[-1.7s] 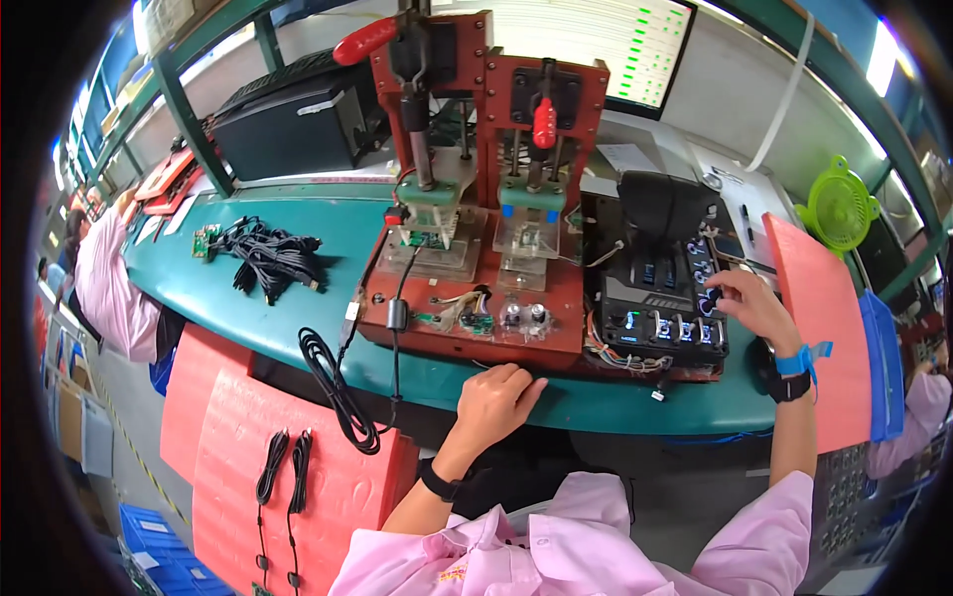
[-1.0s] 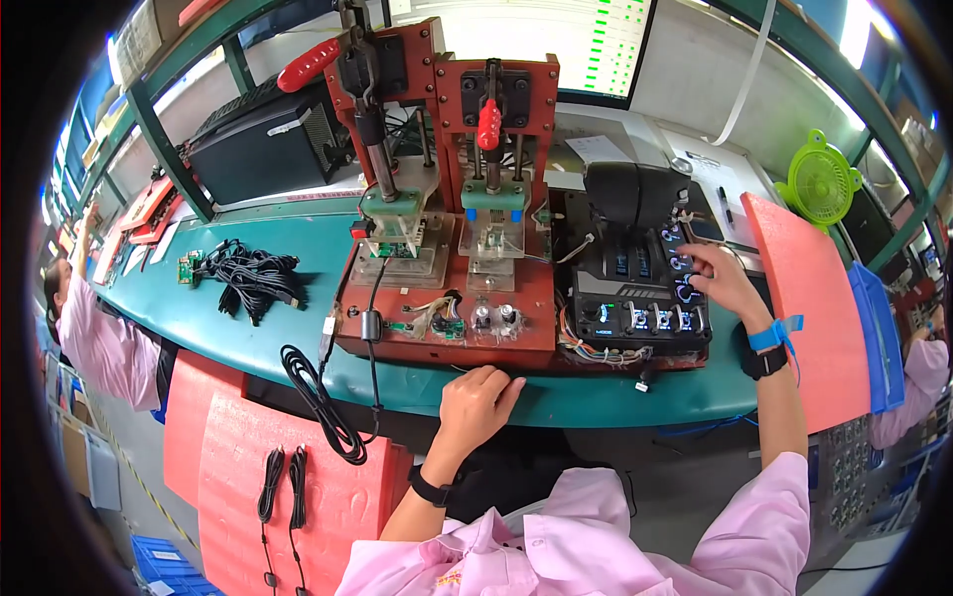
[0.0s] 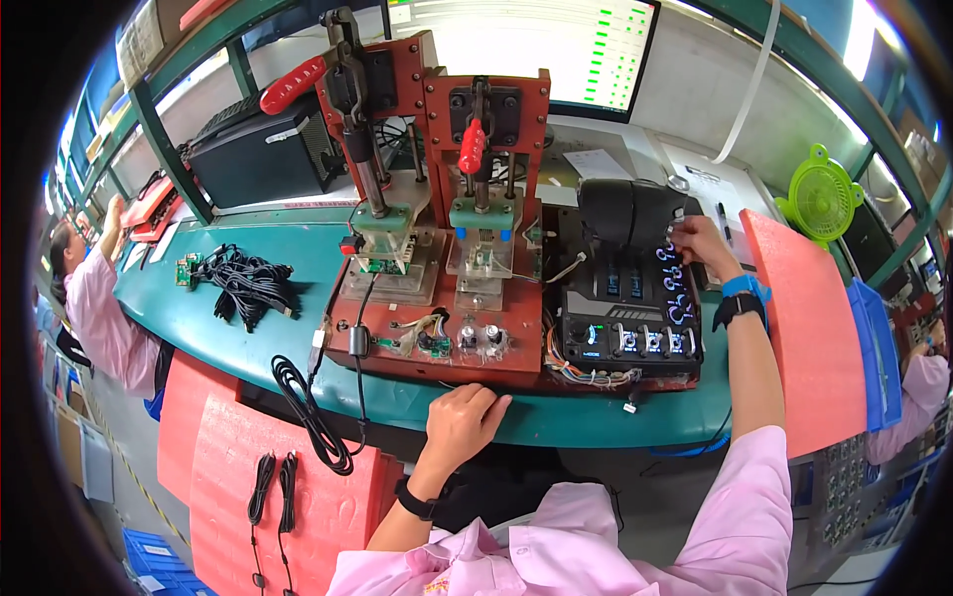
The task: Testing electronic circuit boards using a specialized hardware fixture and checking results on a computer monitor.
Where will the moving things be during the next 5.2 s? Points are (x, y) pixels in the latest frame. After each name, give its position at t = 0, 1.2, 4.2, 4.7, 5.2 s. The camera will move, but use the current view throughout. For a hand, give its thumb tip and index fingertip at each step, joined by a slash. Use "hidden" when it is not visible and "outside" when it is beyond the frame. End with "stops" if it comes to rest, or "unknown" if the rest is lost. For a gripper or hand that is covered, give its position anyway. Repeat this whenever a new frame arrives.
right hand: (671, 237)/(670, 236) (559, 199)/(592, 182) (558, 171)/(574, 178) (568, 159)/(577, 171) (653, 175)/(664, 185)

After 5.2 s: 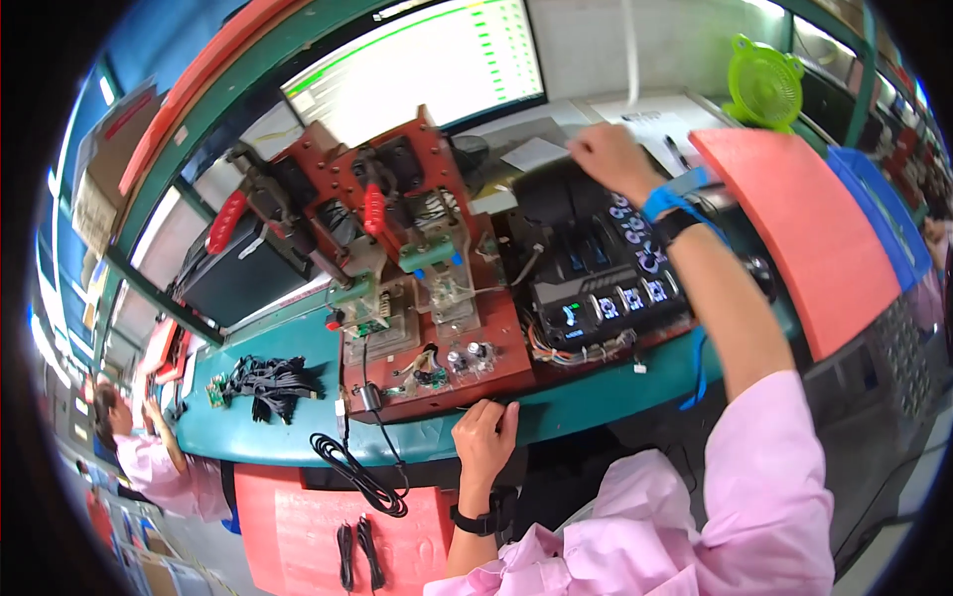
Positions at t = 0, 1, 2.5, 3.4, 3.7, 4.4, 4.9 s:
smartphone with pink case: (639, 173) (639, 173) (639, 173) hidden hidden (630, 164) (637, 153)
black computer mouse: (761, 277) (737, 271) (752, 272) hidden hidden hidden hidden
left hand: (514, 406)/(500, 422) outside (549, 416)/(534, 427) (563, 400)/(546, 412) unknown
right hand: (569, 146)/(586, 149) (737, 273)/(739, 254) (750, 274)/(754, 257) (737, 247)/(745, 226) (672, 154)/(667, 133) (631, 182)/(646, 161) (645, 170)/(660, 137)

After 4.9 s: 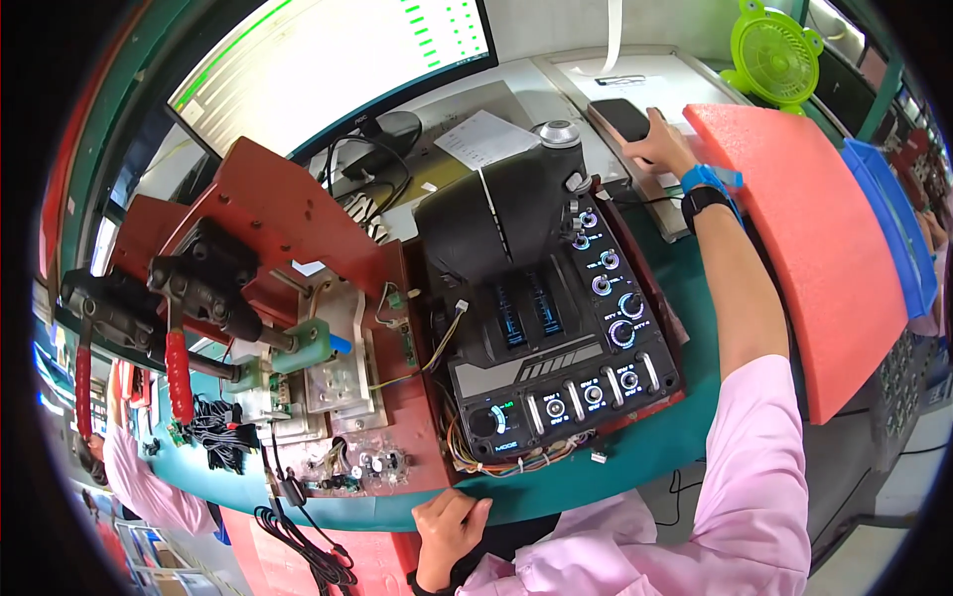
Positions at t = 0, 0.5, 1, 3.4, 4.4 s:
smartphone with pink case: (624, 127) (646, 134) stops
black computer mouse: hidden hidden (763, 326) (758, 312) (754, 300)
left hand: (484, 499)/(470, 510) (484, 498)/(470, 509) (493, 485)/(481, 493) (498, 483)/(483, 495) unknown
right hand: (633, 150)/(654, 106) (654, 141)/(666, 130) (756, 321)/(768, 293) (756, 312)/(762, 284) (747, 296)/(757, 271)

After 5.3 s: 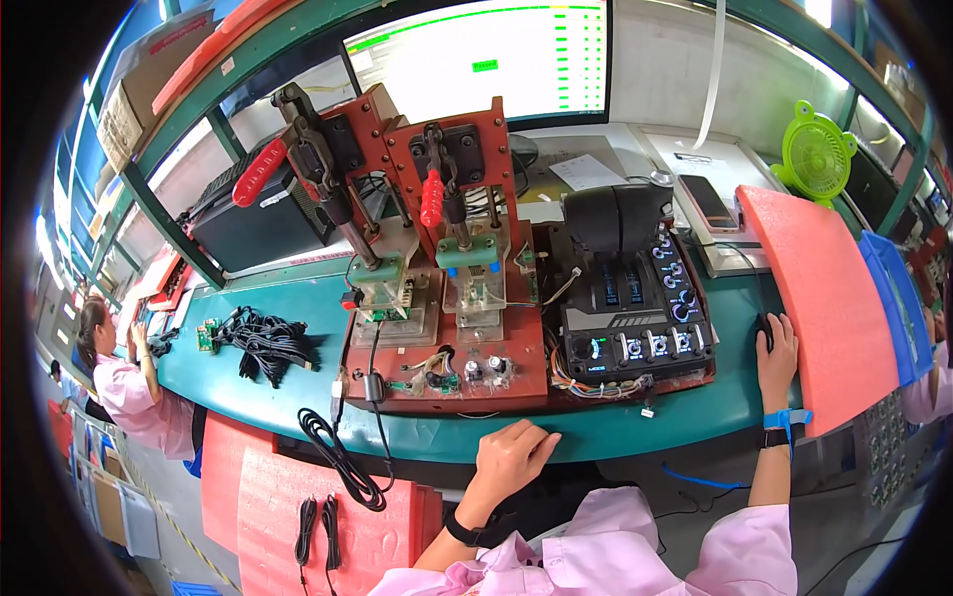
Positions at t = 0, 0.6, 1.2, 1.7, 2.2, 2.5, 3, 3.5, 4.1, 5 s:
green circuit board with coiled black USB cable: (374, 387) (374, 387) (374, 387) (374, 387) (374, 387) (369, 388) (380, 386) (394, 383) (408, 329) (355, 429)
red-handled toggle clamp lever: (259, 173) (259, 173) (259, 173) (259, 173) (259, 173) (259, 171) (258, 169) (310, 35) hidden hidden
left hand: (556, 436)/(543, 442) (556, 437)/(543, 443) (556, 438)/(543, 444) (551, 437)/(541, 442) (366, 428)/(353, 441) (339, 430)/(326, 439) (293, 217)/(250, 164) outside/(323, 8) (385, 299)/(385, 273) (281, 395)/(258, 364)

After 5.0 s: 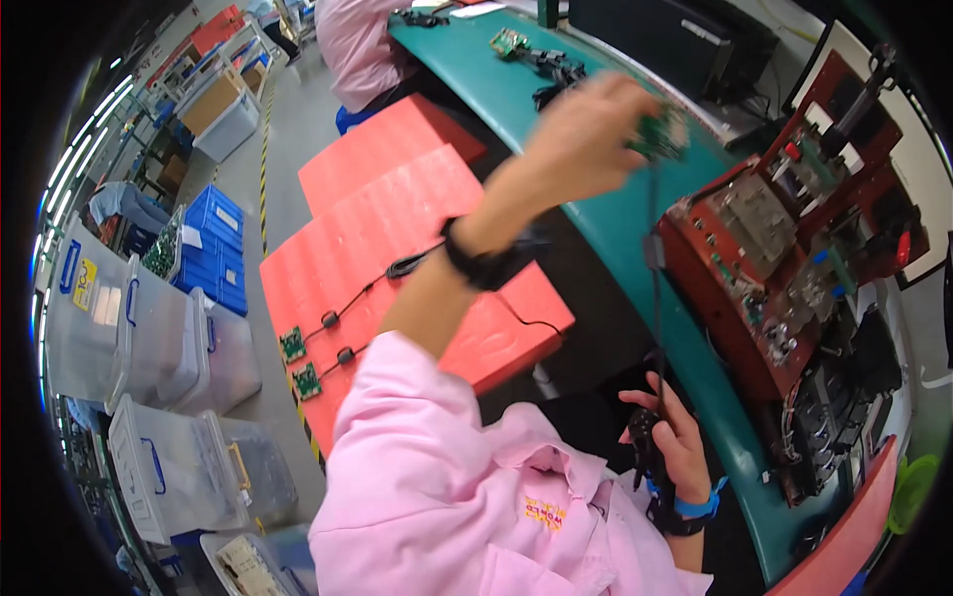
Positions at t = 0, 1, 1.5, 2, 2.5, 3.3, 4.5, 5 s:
green circuit board with coiled black USB cable: (654, 253) (339, 279) (352, 271) (342, 270) (419, 259) stops
bundle of black cables with circuit boards: (554, 70) (554, 70) (554, 70) (554, 70) (554, 70) (554, 70) (575, 108) (545, 97)
left hand: (632, 161)/(651, 122) (290, 323)/(268, 314) (307, 319)/(285, 321) (302, 324)/(275, 319) (529, 326)/(513, 328) (734, 431)/(719, 423) (600, 107)/(560, 101) (550, 120)/(525, 98)
right hand: (653, 422)/(659, 364) (442, 229)/(431, 209) (459, 229)/(444, 210) (464, 218)/(459, 195) (636, 372)/(642, 339) (792, 595)/outside (640, 443)/(647, 435) (649, 457)/(650, 442)

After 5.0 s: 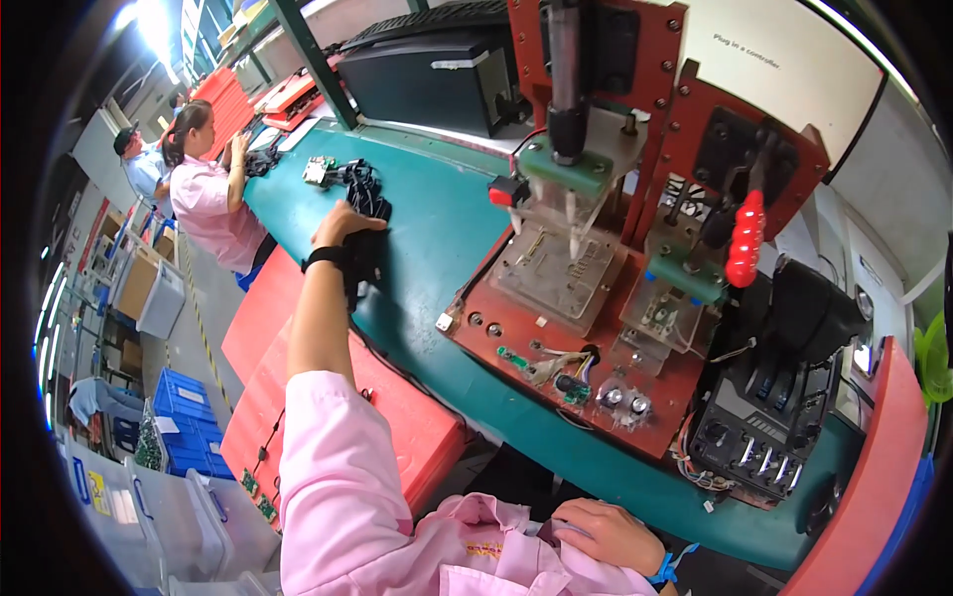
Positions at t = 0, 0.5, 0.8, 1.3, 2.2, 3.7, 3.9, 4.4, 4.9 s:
bundle of black cables with circuit boards: (359, 212) (334, 221) (228, 239) outside (861, 500) (859, 556) stops
green circuit board with black cable and ferrite bead: hidden hidden hidden hidden hidden outside outside (489, 587) (525, 545)
left hand: (378, 227)/(354, 212) (339, 204)/(339, 206) (198, 203)/(226, 182) unknown
right hand: (560, 534)/(561, 517) (563, 534)/(569, 517) (565, 557)/(574, 541) outside/(711, 594) outside unknown

